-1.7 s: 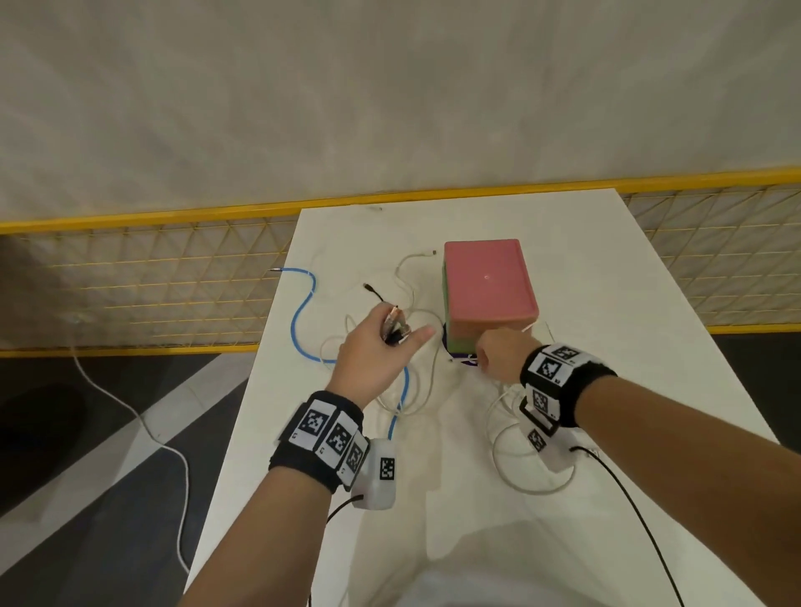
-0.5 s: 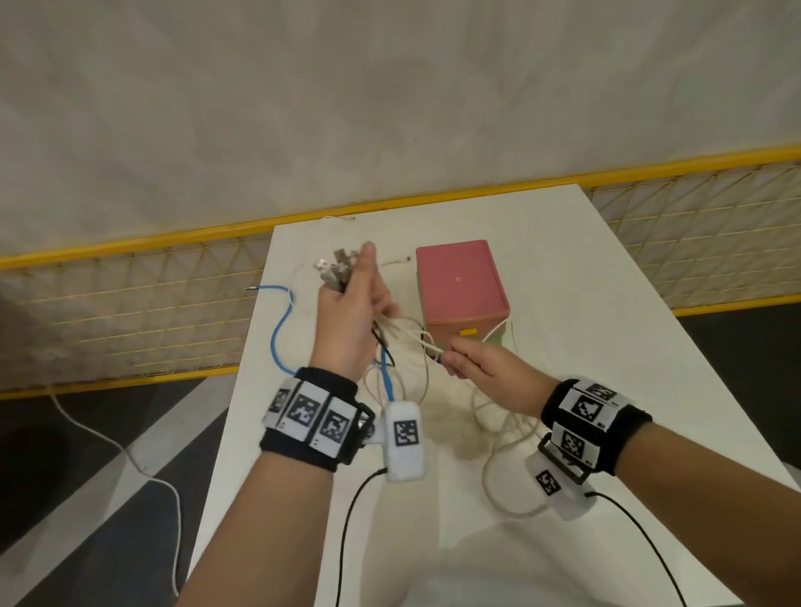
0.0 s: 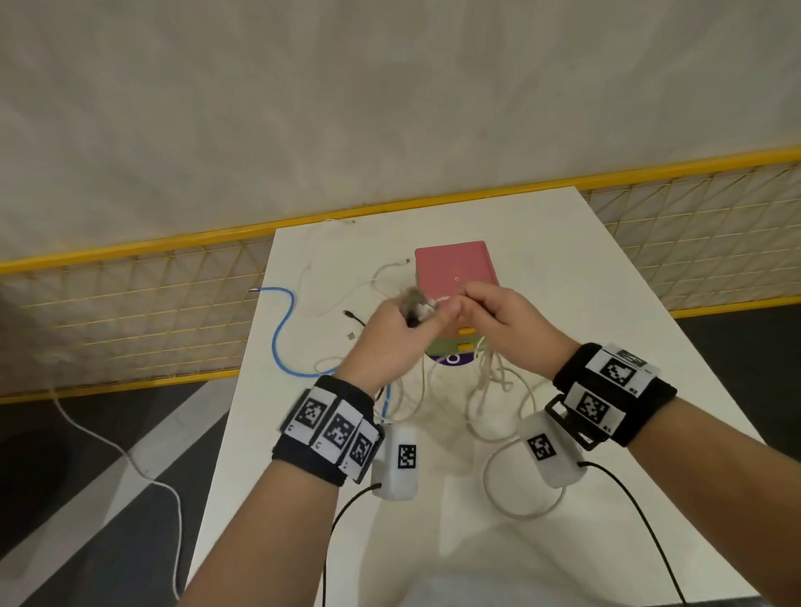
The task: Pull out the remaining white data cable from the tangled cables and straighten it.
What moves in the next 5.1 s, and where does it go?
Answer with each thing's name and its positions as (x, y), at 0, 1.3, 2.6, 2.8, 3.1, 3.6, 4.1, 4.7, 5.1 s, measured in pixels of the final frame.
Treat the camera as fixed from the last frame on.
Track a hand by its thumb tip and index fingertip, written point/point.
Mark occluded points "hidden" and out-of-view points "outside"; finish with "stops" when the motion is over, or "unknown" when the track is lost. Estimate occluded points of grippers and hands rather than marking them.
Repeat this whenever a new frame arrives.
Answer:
bundle of white, blue and black cables: (403, 335) (400, 319) (362, 314) (344, 321) (357, 328) (375, 336) (372, 319) (380, 332) (412, 329)
thin white data cable: (476, 328) (468, 302) (446, 297) (401, 254) (381, 275) hidden hidden hidden hidden
thin white data cable: hidden hidden (493, 395) (493, 395) (493, 395) (477, 369) (452, 337) (439, 356) (463, 317)
left hand: (459, 301)/(443, 317) (439, 274)/(425, 287) (383, 276)/(365, 297) (376, 288)/(348, 269) (383, 297)/(380, 315) (402, 319)/(392, 316) (400, 287)/(408, 301) (379, 260)/(396, 271) (457, 318)/(450, 327)
right hand: (455, 301)/(460, 324) (474, 307)/(478, 322) (463, 306)/(468, 320) (434, 254)/(415, 227) (462, 298)/(460, 307) (484, 363)/(486, 364) (459, 351)/(446, 347) (459, 361)/(437, 341) (471, 314)/(475, 332)

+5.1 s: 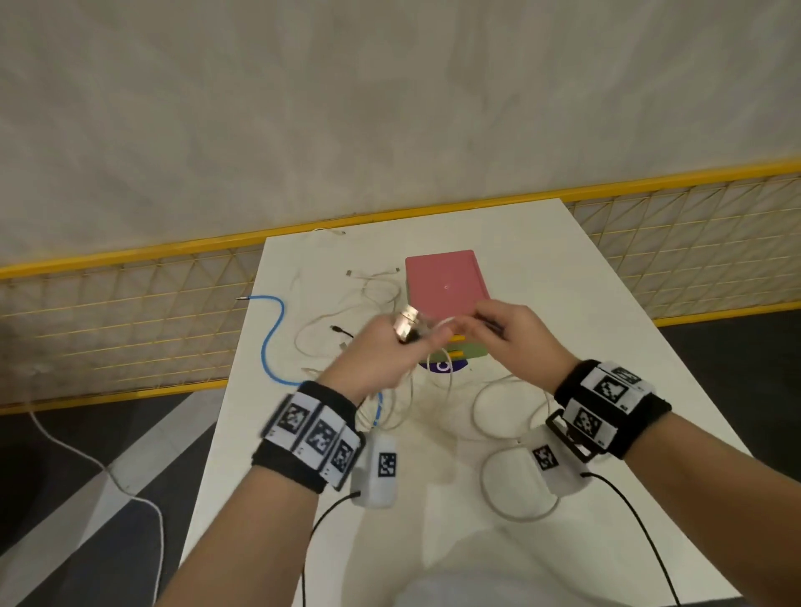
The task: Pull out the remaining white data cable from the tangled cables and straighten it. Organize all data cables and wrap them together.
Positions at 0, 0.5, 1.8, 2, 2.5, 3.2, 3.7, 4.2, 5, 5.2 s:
bundle of white, blue and black cables: (403, 335) (392, 320) (389, 311) (336, 326) (339, 327) (381, 353) (374, 356) (376, 343) (400, 351) (408, 349)
thin white data cable: (453, 323) (446, 321) (441, 288) (421, 287) (387, 281) (364, 291) hidden hidden hidden hidden
thick white data cable: (506, 446) (506, 446) (506, 446) (506, 446) (506, 446) (479, 441) (449, 440) (443, 476) (472, 483) hidden
left hand: (447, 325)/(440, 334) (420, 292)/(399, 256) (416, 291)/(409, 288) (347, 269)/(341, 273) (366, 299)/(351, 287) (426, 348)/(398, 337) (402, 333)/(392, 342) (404, 310)/(403, 305) (420, 266)/(413, 285) (451, 286)/(435, 278)
right hand: (461, 321)/(464, 338) (456, 319)/(469, 342) (462, 298)/(455, 312) (479, 312)/(480, 332) (428, 286)/(428, 294) (473, 438)/(467, 427) (447, 342)/(425, 341) (430, 337)/(440, 351) (400, 379)/(405, 275) (396, 334)/(381, 303)

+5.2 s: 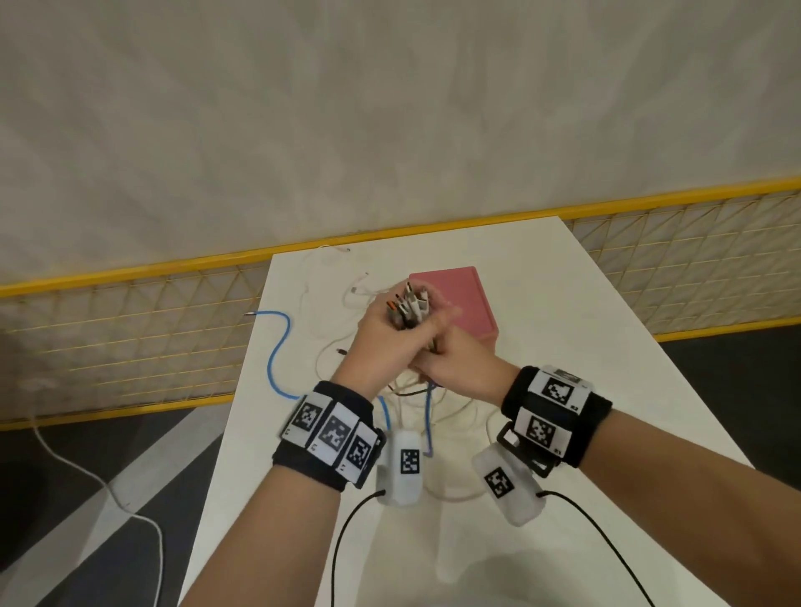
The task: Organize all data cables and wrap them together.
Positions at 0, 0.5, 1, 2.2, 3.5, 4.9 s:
bundle of white, blue and black cables: (413, 363) (423, 353) (432, 365) (431, 307) (456, 299) (421, 282)
left hand: (454, 303)/(439, 295) (426, 260)/(444, 289) (435, 280)/(430, 294) (338, 239)/(340, 241) (434, 252)/(434, 246) (380, 227)/(388, 217)
right hand: (401, 349)/(387, 318) (404, 324)/(404, 346) (402, 351)/(405, 338) (450, 309)/(470, 333) (432, 303)/(433, 301) (402, 296)/(394, 295)

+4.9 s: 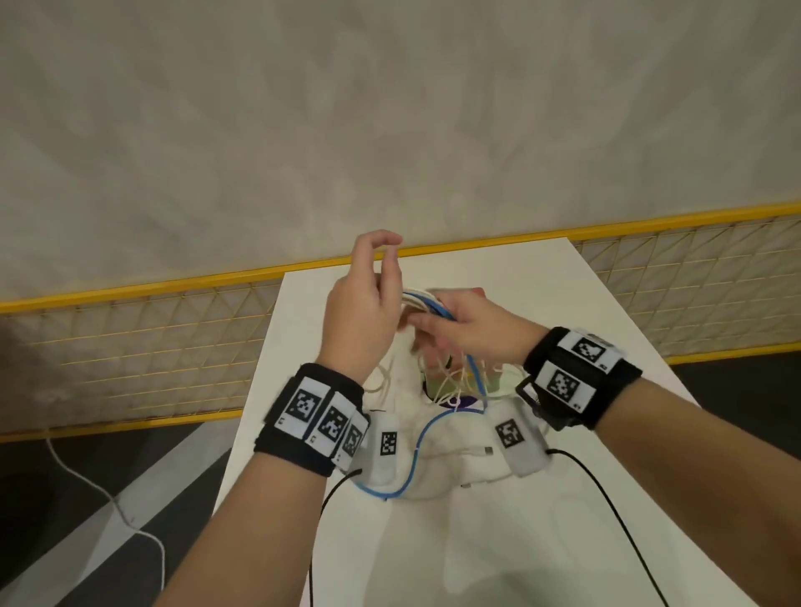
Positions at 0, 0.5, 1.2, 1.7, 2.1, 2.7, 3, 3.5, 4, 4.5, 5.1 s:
bundle of white, blue and black cables: (428, 304) (434, 315) (409, 301) (413, 282) (429, 308) (431, 258) (423, 255) (422, 234) (409, 221) (405, 211) (444, 230)
left hand: (388, 251)/(396, 242) (437, 275)/(425, 299) (386, 237)/(355, 290) (396, 230)/(371, 289) (435, 248)/(425, 225) (422, 233)/(373, 273) (412, 217)/(369, 262) (399, 180)/(362, 240) (378, 163)/(350, 229) (376, 154)/(349, 221) (432, 192)/(403, 249)
right hand: (410, 318)/(402, 316) (412, 319)/(408, 324) (467, 313)/(460, 266) (406, 300)/(419, 310) (407, 290)/(427, 309) (466, 289)/(466, 310) (472, 327)/(475, 342) (522, 368)/(532, 373) (541, 367)/(544, 370) (550, 370)/(564, 375) (547, 317)/(551, 266)

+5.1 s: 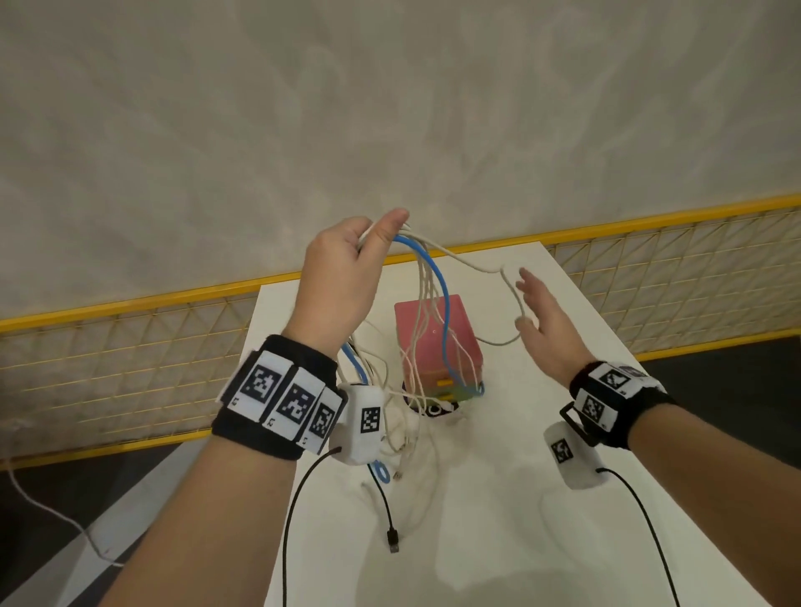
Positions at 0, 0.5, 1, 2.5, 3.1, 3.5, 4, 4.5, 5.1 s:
bundle of white, blue and black cables: (411, 243) (417, 279) (427, 302) (447, 394) (469, 409) (458, 413) (455, 416) (469, 434) (440, 337)
left hand: (397, 206)/(371, 262) (459, 257)/(418, 197) (424, 295)/(424, 300) (434, 349)/(426, 349) (420, 300)/(423, 287) (414, 282)/(442, 297) (416, 306)/(407, 322) (480, 395)/(466, 334) (377, 290)/(391, 320)
right hand: (520, 323)/(522, 273) (436, 279)/(422, 276) (463, 319)/(422, 251) (436, 361)/(417, 334) (424, 335)/(429, 354) (402, 355)/(405, 361) (395, 357)/(401, 359) (430, 393)/(425, 397) (437, 336)/(448, 364)

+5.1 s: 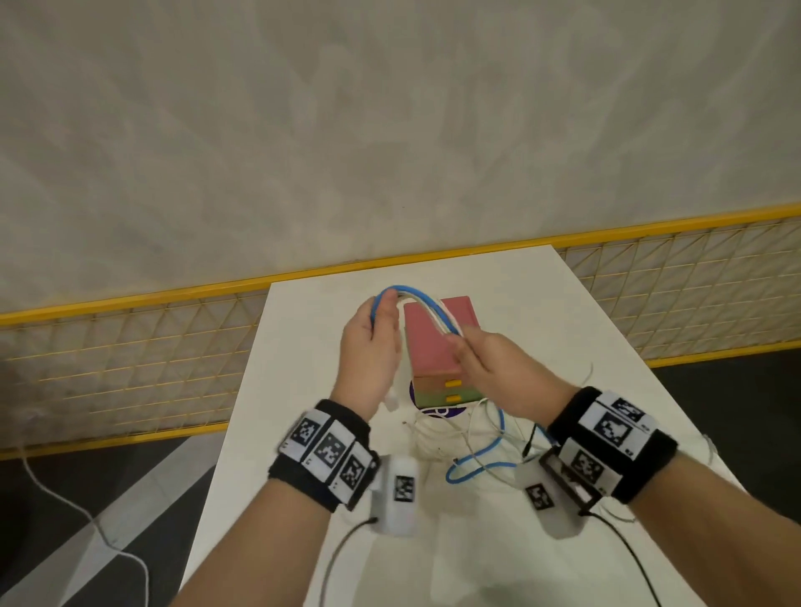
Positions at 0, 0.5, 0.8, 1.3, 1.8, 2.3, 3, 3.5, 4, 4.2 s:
bundle of white, blue and black cables: (451, 338) (420, 348) (388, 347) (416, 384) (429, 341) (418, 326) (357, 330) (345, 338) (402, 378) (406, 376)
left hand: (389, 290)/(402, 320) (412, 289)/(410, 325) (334, 258)/(362, 272) (428, 327)/(404, 343) (426, 339)/(424, 363) (433, 320)/(407, 364) (333, 257)/(345, 292) (335, 260)/(334, 301) (447, 377)/(404, 383) (435, 389)/(397, 384)
right hand: (448, 338)/(458, 366) (414, 350)/(414, 364) (418, 379)/(445, 406) (448, 359)/(469, 372) (468, 363)/(471, 368) (455, 350)/(460, 370) (433, 408)/(435, 385) (402, 387)/(401, 397) (435, 368)/(419, 350) (426, 369)/(417, 351)

